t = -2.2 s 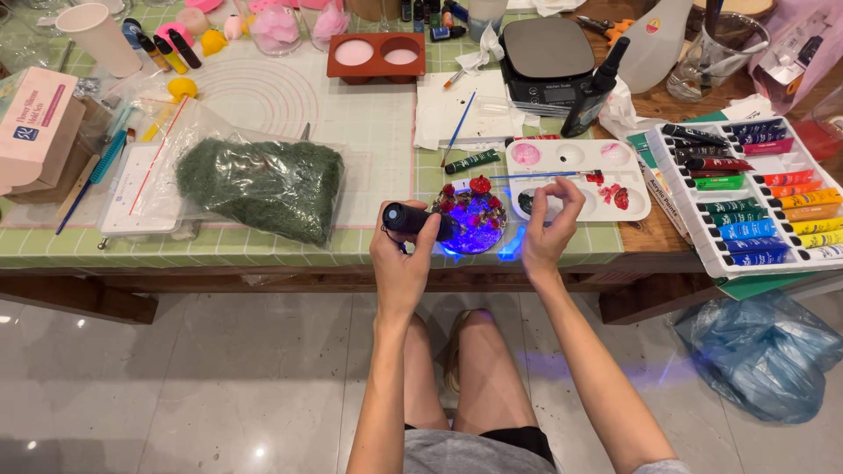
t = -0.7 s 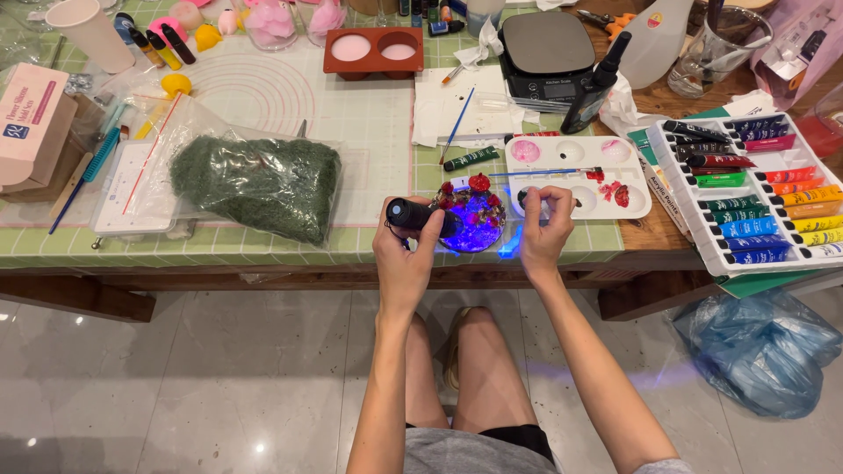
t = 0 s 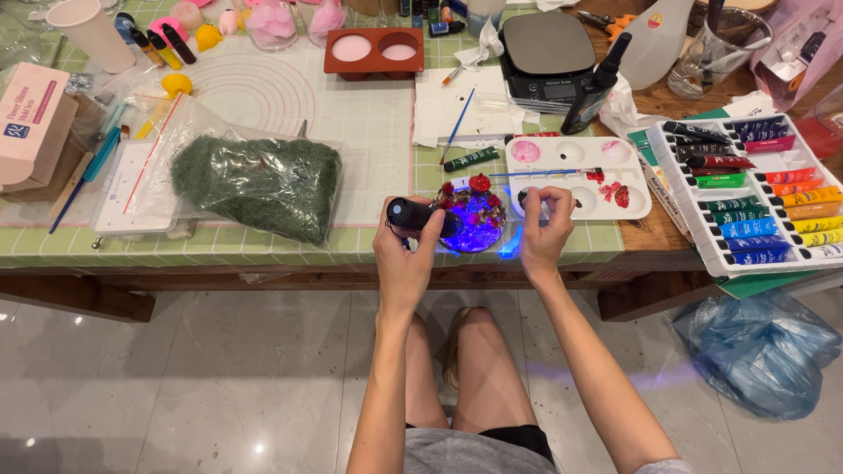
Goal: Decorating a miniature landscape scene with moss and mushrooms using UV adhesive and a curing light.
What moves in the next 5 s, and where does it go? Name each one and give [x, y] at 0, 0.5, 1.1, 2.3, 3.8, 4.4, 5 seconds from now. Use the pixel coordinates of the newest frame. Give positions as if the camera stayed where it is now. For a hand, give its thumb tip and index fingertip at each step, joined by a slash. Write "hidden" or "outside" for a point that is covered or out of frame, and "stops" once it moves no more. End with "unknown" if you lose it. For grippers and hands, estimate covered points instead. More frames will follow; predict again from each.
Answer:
black UV flashlight: [419, 217] [418, 217] [418, 218] [423, 216] [429, 210] [424, 210] [440, 212]
left hand: [439, 211]/[429, 208] [439, 212]/[429, 207] [438, 213]/[428, 207] [444, 213]/[433, 208] [452, 208]/[442, 200] [446, 209]/[435, 205] [466, 213]/[452, 204]

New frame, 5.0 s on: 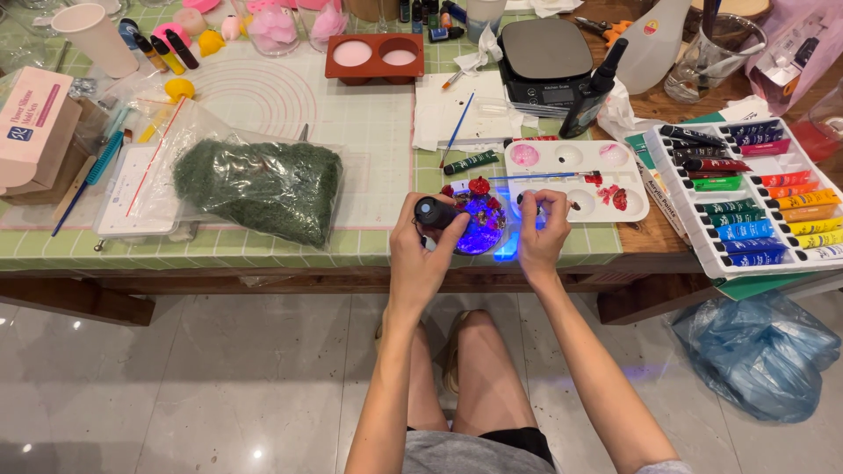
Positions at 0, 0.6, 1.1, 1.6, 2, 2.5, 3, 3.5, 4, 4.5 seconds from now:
black UV flashlight: [439, 215] [456, 218] [461, 222] [460, 220] [459, 220] [460, 222] [431, 221] [412, 197] [421, 164] [416, 162]
left hand: [464, 215]/[450, 206] [486, 226]/[469, 206] [493, 231]/[478, 209] [492, 229]/[475, 208] [492, 230]/[475, 207] [492, 230]/[475, 208] [458, 226]/[442, 212] [435, 196]/[417, 182] [437, 165]/[394, 139] [428, 159]/[381, 134]
right hand: [527, 195]/[533, 199] [527, 194]/[533, 198] [527, 194]/[533, 199] [526, 194]/[533, 198] [526, 194]/[532, 199] [525, 195]/[532, 198] [525, 195]/[532, 199] [526, 193]/[532, 198] [525, 194]/[533, 197] [519, 197]/[516, 181]

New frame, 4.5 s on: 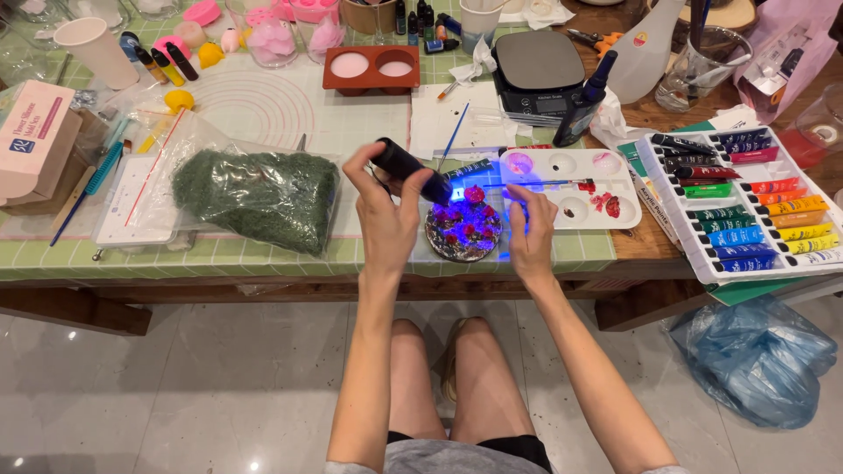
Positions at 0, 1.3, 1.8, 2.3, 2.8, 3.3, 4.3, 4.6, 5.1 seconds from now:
black UV flashlight: [412, 171] [420, 143] [408, 146] stops
zip bag of green moss: [245, 192] [245, 192] [245, 192] [226, 198] [218, 194] [203, 199] [251, 170] [249, 178] [246, 179]
left hand: [423, 168]/[377, 143] [436, 145]/[413, 106] [208, 143]/[191, 129] [168, 167]/[165, 166] [209, 167]/[202, 166] [204, 143]/[199, 132] [203, 172]/[205, 173] [219, 175]/[218, 177] [184, 177]/[188, 176]
right hand: [513, 204]/[510, 189] [513, 215]/[538, 180] [530, 220]/[554, 195] [294, 269]/[286, 225] [296, 253]/[290, 187] [237, 218]/[229, 144] [287, 175]/[309, 189] [284, 218]/[280, 207] [307, 201]/[306, 200]

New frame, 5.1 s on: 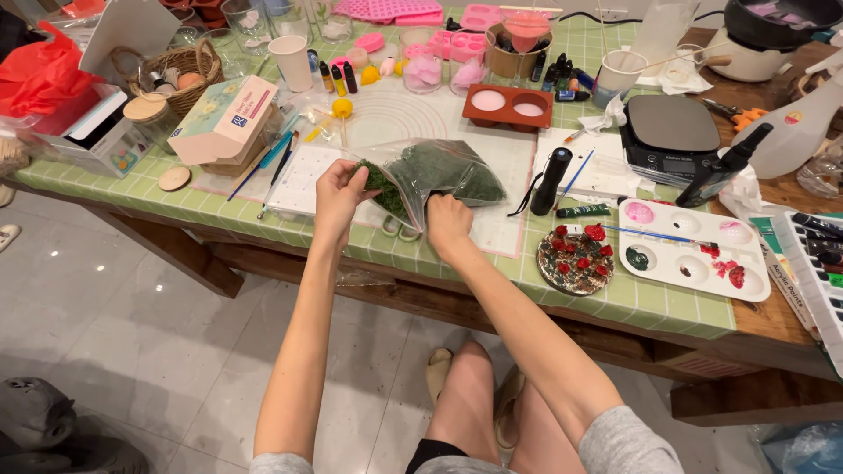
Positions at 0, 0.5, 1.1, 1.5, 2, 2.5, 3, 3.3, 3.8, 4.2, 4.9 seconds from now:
small clump of green moss: [374, 178] [376, 177] [361, 180] [363, 189] [360, 189] [356, 195] [365, 199] [361, 201] [357, 206] [354, 212] [307, 211]
black-handled scissors: [433, 200] [438, 200] [441, 237] [440, 245] [390, 224] [396, 222] [393, 224] [390, 225] [386, 223] [386, 224] [403, 263]
left hand: [364, 169]/[366, 169] [366, 169]/[367, 170] [351, 169]/[353, 169] [348, 178]/[347, 172] [344, 179]/[347, 170] [335, 185]/[340, 178] [358, 195]/[349, 197] [351, 199]/[341, 201] [348, 204]/[338, 206] [344, 213]/[332, 213] [296, 211]/[278, 206]
right hand: [439, 214]/[438, 213] [432, 217]/[440, 215] [440, 241]/[447, 245] [437, 241]/[423, 244] [398, 185]/[375, 234] [392, 200]/[386, 225] [395, 193]/[381, 238] [386, 198]/[380, 236] [376, 191]/[377, 231] [376, 197]/[374, 229] [413, 239]/[383, 281]

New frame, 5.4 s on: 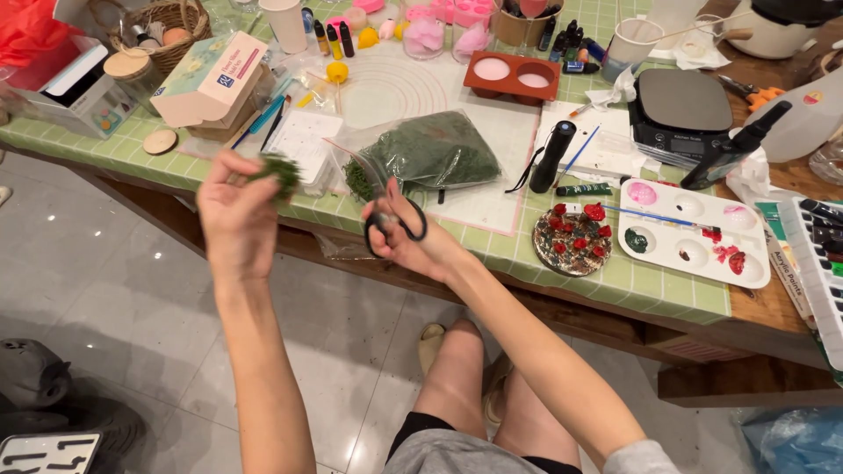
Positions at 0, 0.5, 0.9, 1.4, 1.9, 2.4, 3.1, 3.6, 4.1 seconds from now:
small clump of green moss: [278, 175] [546, 309] [563, 301] [571, 294] [576, 295] [575, 288] [580, 290] [589, 302] [530, 296]
black-handled scissors: [391, 217] [613, 316] [646, 315] [650, 301] [652, 296] [655, 266] [663, 271] [651, 299] [707, 306]
left hand: [279, 181]/[259, 173] [549, 317]/[550, 302] [558, 302]/[557, 293] [561, 285]/[560, 279] [570, 290]/[569, 284] [568, 293]/[568, 285] [579, 292]/[586, 277] [591, 302]/[589, 289] [540, 295]/[536, 284]
right hand: [394, 187]/[371, 216] [573, 313]/[592, 296] [608, 311]/[627, 299] [614, 295]/[634, 289] [614, 292]/[636, 286] [622, 266]/[648, 260] [629, 270]/[651, 262] [614, 299]/[632, 297] [653, 298]/[679, 301]

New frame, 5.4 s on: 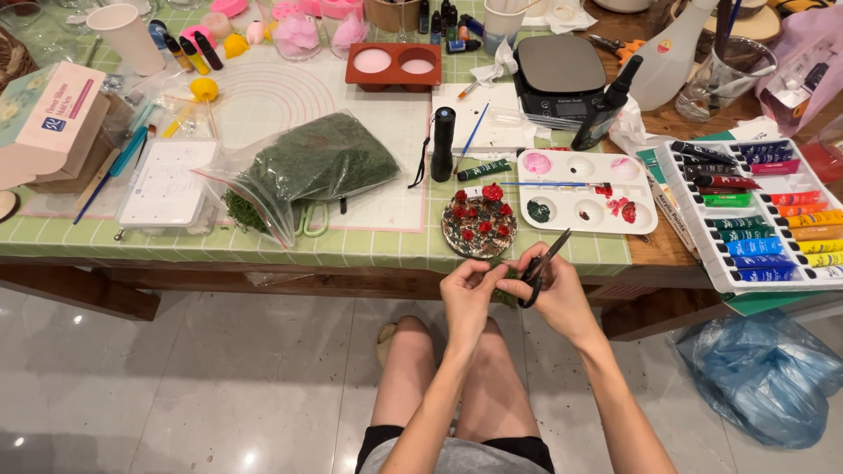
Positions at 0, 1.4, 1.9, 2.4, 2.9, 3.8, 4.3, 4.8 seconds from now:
small clump of green moss: [503, 283] [564, 265] [458, 215] [352, 227] [383, 210] [423, 244] hidden hidden
black-handled scissors: [541, 269] [647, 251] [622, 163] [533, 146] [519, 147] stops
black UV adhesive bottle: [605, 109] [605, 109] [605, 109] [605, 109] [603, 102] [494, 222] [440, 241] [449, 248]
left hand: [500, 268]/[496, 269] [566, 275]/[553, 252] [455, 215]/[460, 204] [343, 228]/[337, 221] [374, 206]/[372, 200] [459, 256]/[445, 214] [463, 271]/[432, 219] [451, 270]/[438, 239]
right hand: [504, 284]/[522, 270] [583, 268]/[602, 252] [577, 194]/[600, 150] [544, 162]/[539, 138] [618, 73]/[636, 70] [523, 173]/[516, 170] [436, 213]/[453, 205] [451, 216]/[453, 218]

